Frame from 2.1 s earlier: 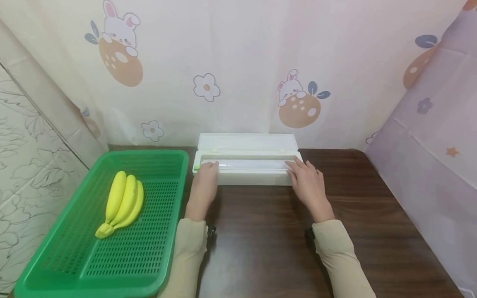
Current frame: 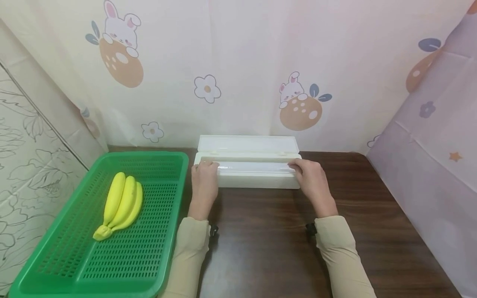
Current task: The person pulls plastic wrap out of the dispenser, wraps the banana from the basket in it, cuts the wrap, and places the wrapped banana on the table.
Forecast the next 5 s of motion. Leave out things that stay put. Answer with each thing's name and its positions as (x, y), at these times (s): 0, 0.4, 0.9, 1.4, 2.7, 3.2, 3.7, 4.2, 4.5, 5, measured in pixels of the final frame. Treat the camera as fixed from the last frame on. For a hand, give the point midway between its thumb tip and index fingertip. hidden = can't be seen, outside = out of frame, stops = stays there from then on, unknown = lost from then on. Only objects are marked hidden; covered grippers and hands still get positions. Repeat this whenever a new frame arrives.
clear plastic wrap sheet: (253, 169) (253, 168) (254, 167) (255, 165) (256, 162) (256, 162) (256, 161) stops
left hand: (221, 169) (221, 168) (219, 166) (218, 163) (215, 158) (215, 158) (214, 157) (212, 153) (211, 151) (210, 149)
right hand: (299, 166) (301, 164) (304, 161) (306, 159) (310, 155) (312, 155) (315, 154) (317, 152) (320, 151) (323, 150)

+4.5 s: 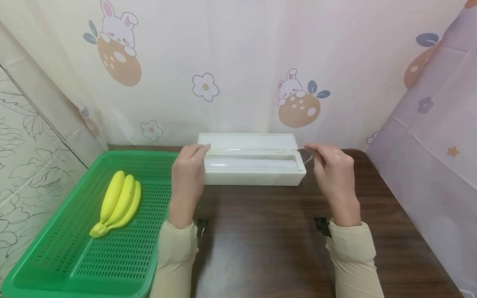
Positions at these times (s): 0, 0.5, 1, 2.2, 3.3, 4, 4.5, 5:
clear plastic wrap sheet: (254, 156) (255, 154) (256, 154) (258, 153) (259, 149) (261, 144) (261, 140) (263, 156)
left hand: (210, 148) (208, 146) (207, 145) (202, 143) (202, 133) (196, 123) (195, 116) (193, 136)
right hand: (318, 147) (321, 146) (325, 144) (334, 141) (344, 130) (348, 117) (354, 107) (357, 143)

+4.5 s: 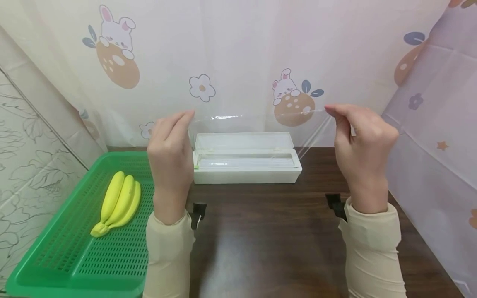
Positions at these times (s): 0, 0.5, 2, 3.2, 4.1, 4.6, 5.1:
clear plastic wrap sheet: (255, 137) (257, 151) (250, 223) stops
left hand: (191, 115) (190, 134) (224, 265) (222, 256) (210, 277) (210, 280) (210, 277)
right hand: (342, 104) (345, 137) (304, 279) (299, 256) stops

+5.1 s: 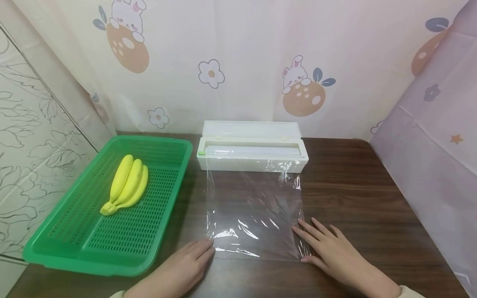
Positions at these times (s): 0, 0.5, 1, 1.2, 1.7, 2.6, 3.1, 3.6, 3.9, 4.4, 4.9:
left hand: (214, 258) (217, 257) (192, 206) (179, 197) (155, 169) (131, 171) (135, 173) (144, 175) (144, 175) (143, 170) (136, 165)

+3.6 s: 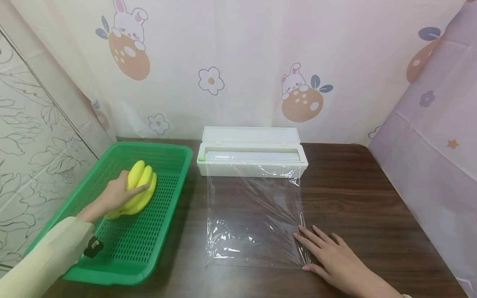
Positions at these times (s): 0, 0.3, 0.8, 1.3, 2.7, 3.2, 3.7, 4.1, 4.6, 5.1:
bunch of yellow bananas: (136, 190) (137, 189) (138, 189) (133, 185) (136, 171) (147, 168) (162, 167) (175, 171) (187, 178) (205, 186)
left hand: (144, 181) (144, 182) (143, 177) (136, 171) (138, 167) (151, 171) (166, 171) (180, 178) (193, 185) (214, 192)

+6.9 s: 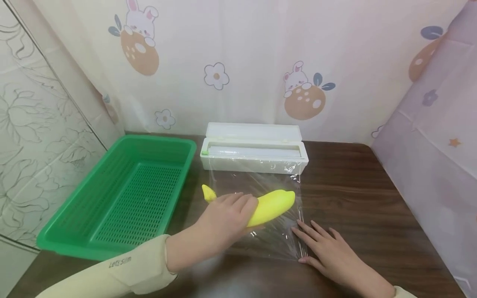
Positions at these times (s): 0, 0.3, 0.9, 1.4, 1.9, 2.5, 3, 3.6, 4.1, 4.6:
left hand: (264, 215) (267, 215) (263, 217) (265, 222) (270, 223) (276, 208) (267, 205) (250, 230) (228, 249) (219, 246)

